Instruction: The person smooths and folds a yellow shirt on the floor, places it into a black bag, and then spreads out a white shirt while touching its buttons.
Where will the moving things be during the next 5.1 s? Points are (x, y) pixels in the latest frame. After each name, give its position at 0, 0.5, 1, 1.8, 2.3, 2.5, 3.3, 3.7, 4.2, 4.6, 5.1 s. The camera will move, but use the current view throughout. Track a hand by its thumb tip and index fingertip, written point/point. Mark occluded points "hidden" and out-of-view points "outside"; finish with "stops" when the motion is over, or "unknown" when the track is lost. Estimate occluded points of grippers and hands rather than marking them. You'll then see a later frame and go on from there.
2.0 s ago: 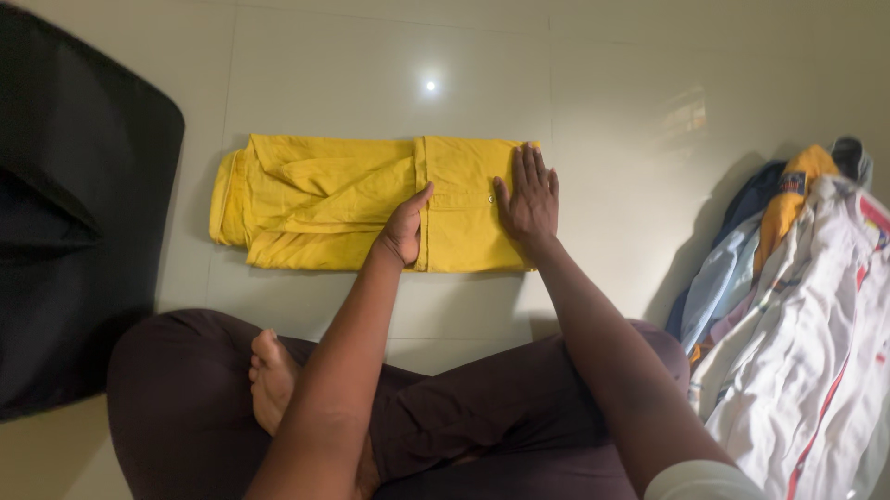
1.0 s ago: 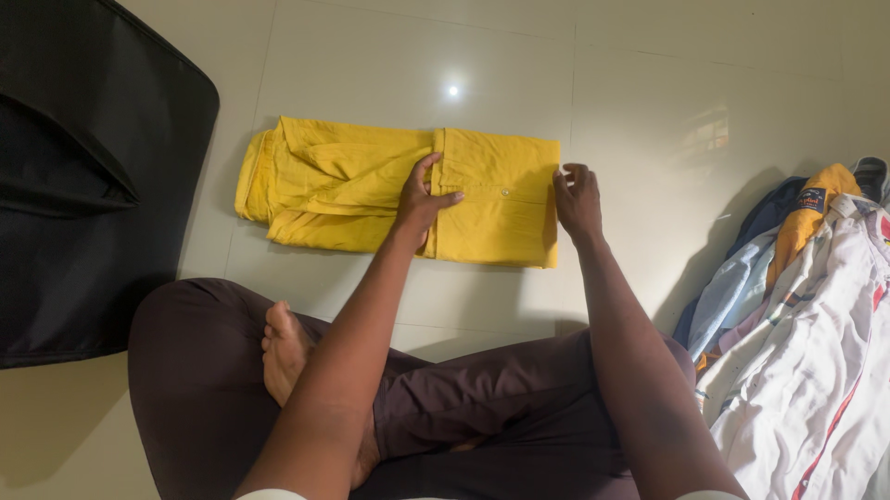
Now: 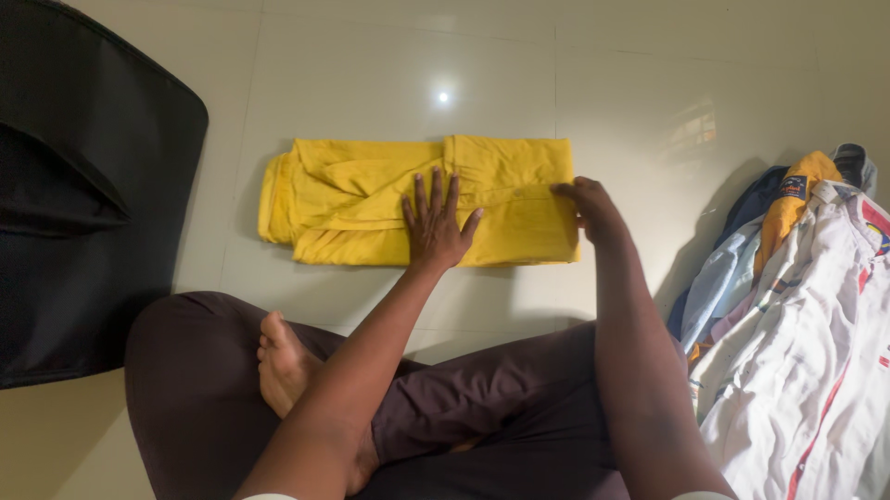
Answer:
yellow button-up shirt: (420, 200) (504, 204) (478, 186) (471, 186) (473, 193) (477, 194) (482, 188) (478, 195) (456, 222) (459, 230) (458, 245)
left hand: (479, 213)/(453, 175) (484, 217)/(470, 181) (440, 184)/(473, 178) (407, 157)/(455, 151) (425, 191)/(424, 197) (421, 196)/(420, 200) (440, 175)/(443, 189) (414, 153)/(454, 148) (401, 185)/(379, 177) (413, 227)/(397, 222) (415, 188)/(397, 179)
right hand: (555, 188)/(558, 194) (644, 188)/(648, 191) (469, 165)/(482, 154) (489, 194)/(495, 163) (493, 200)/(496, 172) (511, 186)/(507, 174) (527, 169)/(518, 163) (440, 291)/(420, 248) (449, 255)/(446, 236) (500, 253)/(511, 240) (515, 199)/(524, 198)

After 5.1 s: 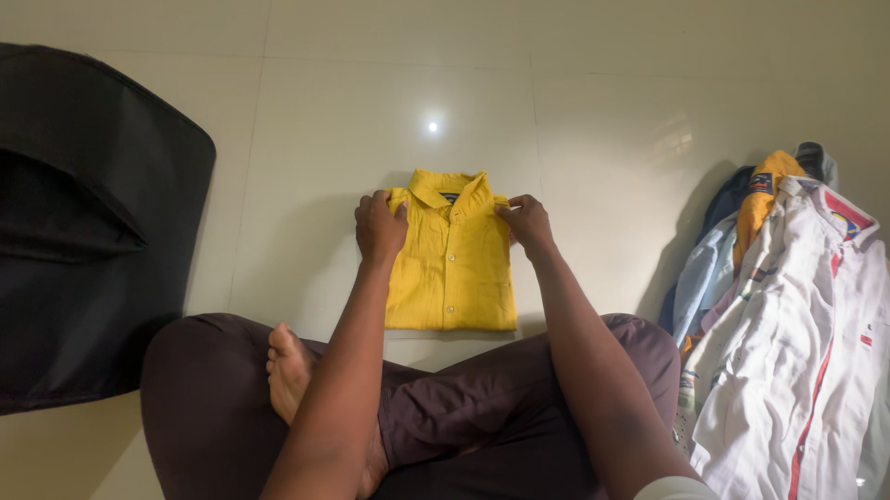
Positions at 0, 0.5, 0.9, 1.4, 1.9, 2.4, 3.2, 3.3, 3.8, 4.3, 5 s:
yellow button-up shirt: (449, 256) (450, 253) (455, 248) (457, 254) (456, 265) (449, 286) stops
left hand: (405, 205)/(388, 198) (401, 217)/(386, 225) (408, 249)/(394, 258) (394, 262)/(392, 262) (398, 262)/(387, 257) (405, 215)/(394, 205) (413, 222)/(421, 200) (434, 227)/(424, 207) (417, 207)/(418, 201) (420, 197)/(411, 196) (422, 227)/(433, 225)
right hand: (499, 209)/(508, 209) (503, 212)/(511, 209) (500, 257)/(506, 249) (509, 271)/(512, 258) (505, 259)/(514, 255) (495, 207)/(500, 201) (492, 210)/(488, 194) (485, 201)/(493, 199) (500, 201)/(498, 201) (487, 213)/(493, 199) (462, 238)/(459, 234)

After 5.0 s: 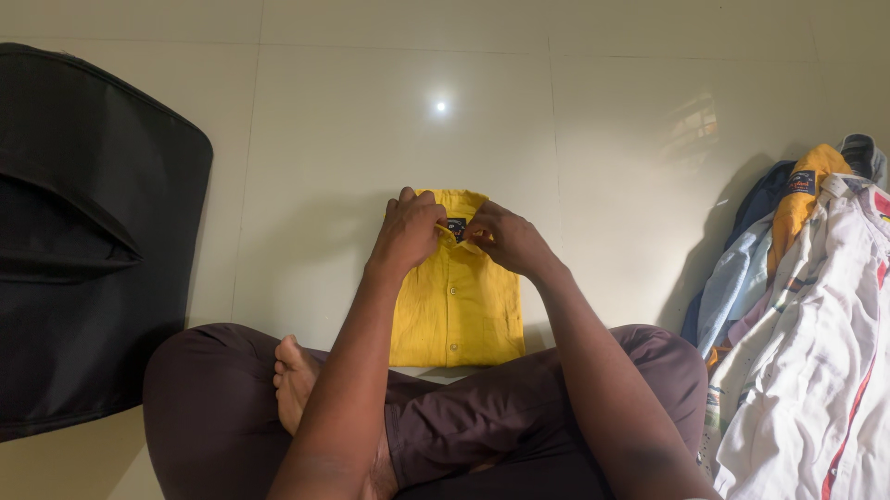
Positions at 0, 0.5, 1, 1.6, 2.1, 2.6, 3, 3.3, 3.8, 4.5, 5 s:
yellow button-up shirt: (455, 283) (449, 276) (452, 280) (453, 272) (446, 253) (450, 241) (454, 237) (453, 236) (471, 239) (478, 245) (486, 239)
black duffel bag: (92, 239) (92, 239) (92, 239) (92, 239) (92, 239) (92, 239) (92, 239) (92, 239) (92, 239) (92, 239) (71, 210)
left hand: (430, 227)/(441, 226) (392, 201)/(385, 196) (389, 215)/(387, 217) (439, 244)/(398, 214) (441, 237)/(394, 209) (379, 244)/(378, 238) (399, 259)/(385, 259) (413, 264)/(359, 262) (453, 283)/(438, 243) (477, 335)/(471, 306) outside
right hand: (471, 239)/(468, 235) (507, 209)/(510, 206) (505, 224)/(509, 219) (476, 244)/(493, 226) (449, 240)/(480, 203) (510, 225)/(516, 220) (510, 250)/(516, 240) (509, 243)/(522, 232) (489, 247)/(515, 210) (473, 260)/(487, 247) (482, 254)/(500, 246)

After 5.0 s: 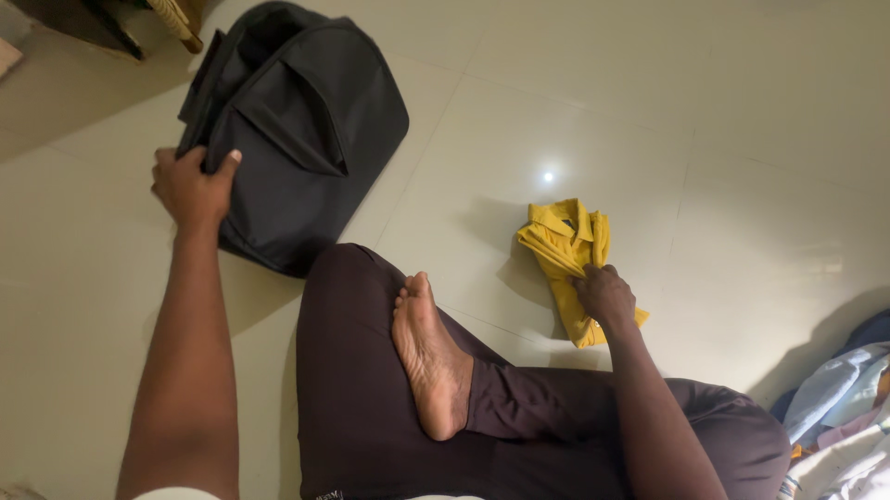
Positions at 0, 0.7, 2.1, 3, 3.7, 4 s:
yellow button-up shirt: (577, 267) (593, 261) (536, 161) stops
black duffel bag: (289, 136) (444, 132) (535, 174) (530, 174) (528, 183) (524, 184)
left hand: (242, 158)/(213, 157) (478, 146)/(463, 166) (472, 165)/(475, 135) (487, 172)/(489, 134) (486, 155)/(492, 125) (469, 146)/(489, 126)
right hand: (570, 278)/(585, 278) (594, 266)/(602, 281) (532, 162)/(545, 165) (488, 186)/(502, 159) (563, 209)/(579, 182) (584, 245)/(595, 232)

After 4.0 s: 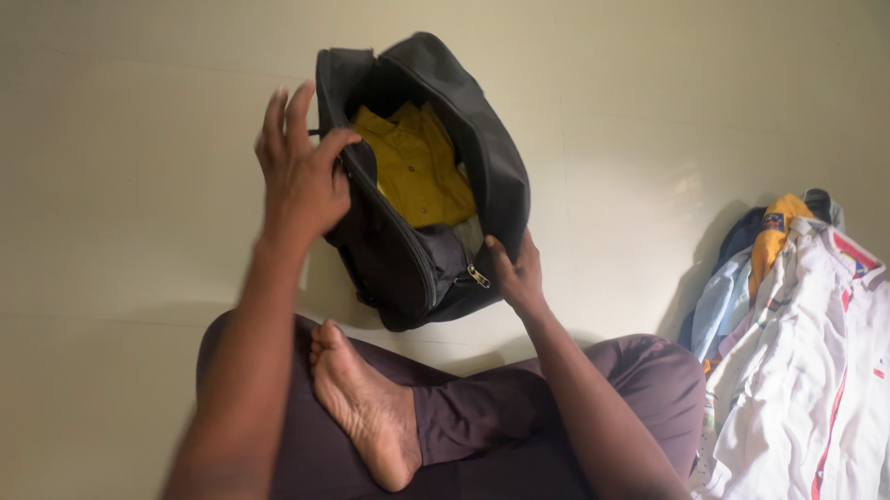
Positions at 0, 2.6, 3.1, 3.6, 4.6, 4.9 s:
black duffel bag: (424, 183) (90, 281) stops
white shirt with red trim: (809, 368) (870, 400) (751, 356) (584, 296) (447, 208) (443, 200)
right hand: (493, 239)/(501, 221) outside unknown

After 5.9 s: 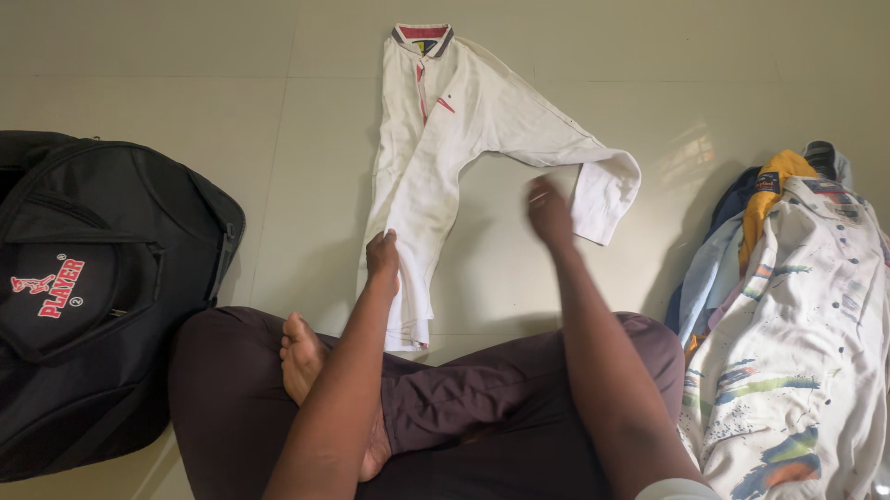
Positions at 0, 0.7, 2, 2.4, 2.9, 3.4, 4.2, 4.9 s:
white shirt with red trim: (428, 174) (444, 179) (431, 182) (422, 174) (427, 172) (427, 176) (433, 187) (449, 197)
left hand: (395, 231)/(401, 230) (412, 238)/(420, 233) (345, 189)/(334, 163) (321, 156)/(309, 135) (343, 189)/(317, 160) (392, 224)/(380, 216) (393, 243)/(395, 233) (399, 262)/(379, 223)
right hand: (528, 196)/(542, 181) (447, 245)/(472, 214) (480, 250)/(481, 235) (487, 196)/(499, 174) (493, 206)/(508, 176) (498, 215)/(503, 230) (513, 258)/(519, 256) (502, 277)/(507, 231)

